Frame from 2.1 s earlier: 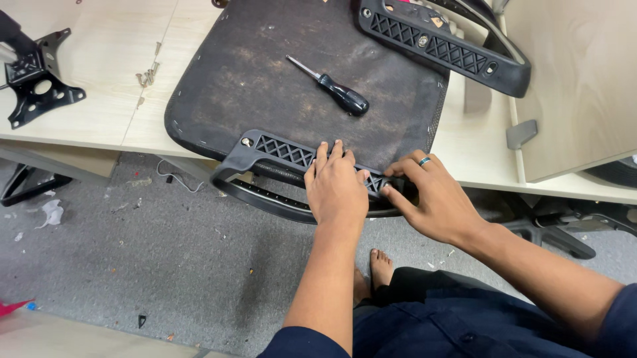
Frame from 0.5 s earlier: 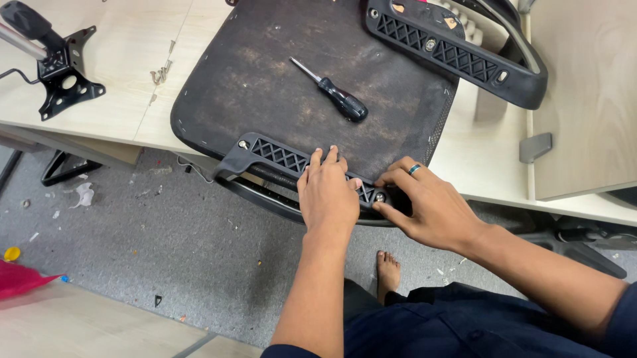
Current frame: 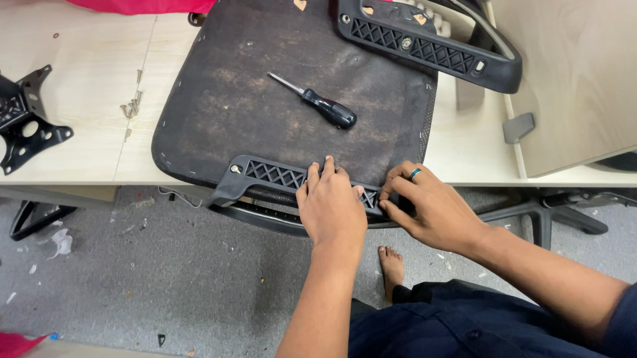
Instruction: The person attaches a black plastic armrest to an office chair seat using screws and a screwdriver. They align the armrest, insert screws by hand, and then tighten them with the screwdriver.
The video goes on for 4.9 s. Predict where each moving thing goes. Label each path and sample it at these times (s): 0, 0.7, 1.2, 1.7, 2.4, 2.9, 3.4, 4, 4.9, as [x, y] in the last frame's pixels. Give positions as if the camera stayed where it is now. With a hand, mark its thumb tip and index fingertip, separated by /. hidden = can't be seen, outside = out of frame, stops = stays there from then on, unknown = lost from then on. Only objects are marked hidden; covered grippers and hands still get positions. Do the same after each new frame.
small silver screw: [382, 200] [382, 200] [383, 200] [383, 201] [385, 200] [386, 193] [391, 185] stops
left hand: [360, 191]/[340, 176] [361, 189]/[340, 171] [362, 190]/[341, 172] [365, 196]/[342, 170] [365, 225]/[346, 161] [369, 213]/[350, 156] [373, 206]/[350, 148] [372, 210]/[347, 147] [324, 176]/[317, 173]
right hand: [384, 208]/[387, 198] [386, 209]/[388, 198] [384, 209]/[391, 198] [386, 209]/[387, 201] [386, 209]/[390, 198] [390, 201]/[388, 190] [394, 191]/[396, 180] stops

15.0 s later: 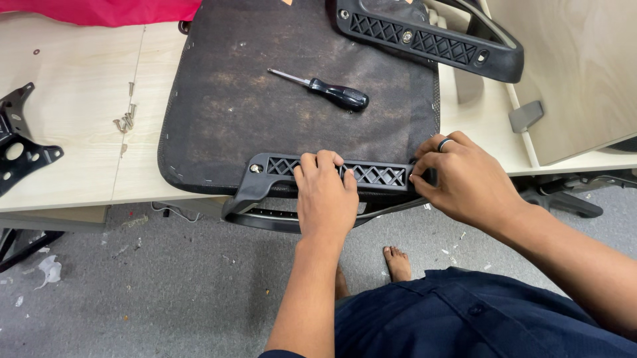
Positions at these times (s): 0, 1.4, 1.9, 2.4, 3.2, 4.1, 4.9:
left hand: [351, 173]/[337, 162] [334, 175]/[328, 170] [335, 172]/[328, 172] [336, 173]/[329, 173] [339, 172]/[331, 172] [335, 169]/[332, 168] [335, 173]/[327, 174]
right hand: [417, 182]/[419, 178] [417, 179]/[415, 176] [416, 184]/[416, 178] [418, 183]/[418, 181] [381, 175]/[381, 141] [383, 174]/[380, 147] [383, 174]/[380, 150]

